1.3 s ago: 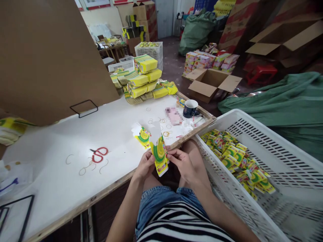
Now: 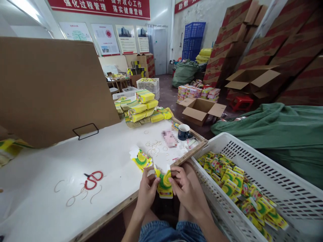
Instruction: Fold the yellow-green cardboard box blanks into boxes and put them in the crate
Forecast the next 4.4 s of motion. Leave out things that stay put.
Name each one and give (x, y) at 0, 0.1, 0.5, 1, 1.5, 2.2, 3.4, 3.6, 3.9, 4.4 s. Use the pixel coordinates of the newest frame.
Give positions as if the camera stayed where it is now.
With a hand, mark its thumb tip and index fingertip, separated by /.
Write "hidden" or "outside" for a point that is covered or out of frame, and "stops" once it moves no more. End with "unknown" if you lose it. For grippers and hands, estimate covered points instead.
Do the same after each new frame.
yellow-green cardboard box blank: (165, 183) (164, 183) (168, 186) (173, 192) (173, 187) (214, 160) hidden hidden hidden hidden
yellow-green cardboard box blank: (141, 160) (141, 160) (141, 160) (141, 160) (141, 160) (143, 157) (173, 174) (169, 183) (169, 186) (170, 178)
left hand: (160, 177)/(156, 170) (159, 177)/(153, 169) (165, 183)/(158, 168) (171, 191)/(165, 169) (172, 185)/(170, 172) (159, 169)/(154, 157) (169, 186)/(171, 178) (164, 176)/(168, 169) (166, 178)/(171, 172) (169, 173)/(170, 171)
right hand: (170, 178)/(170, 171) (170, 179)/(169, 173) (171, 180)/(171, 167) (177, 177)/(173, 172) (175, 181)/(172, 171) (206, 164)/(208, 162) (179, 171)/(176, 173) (175, 176)/(175, 173) (173, 178)/(173, 176) (173, 177)/(175, 181)

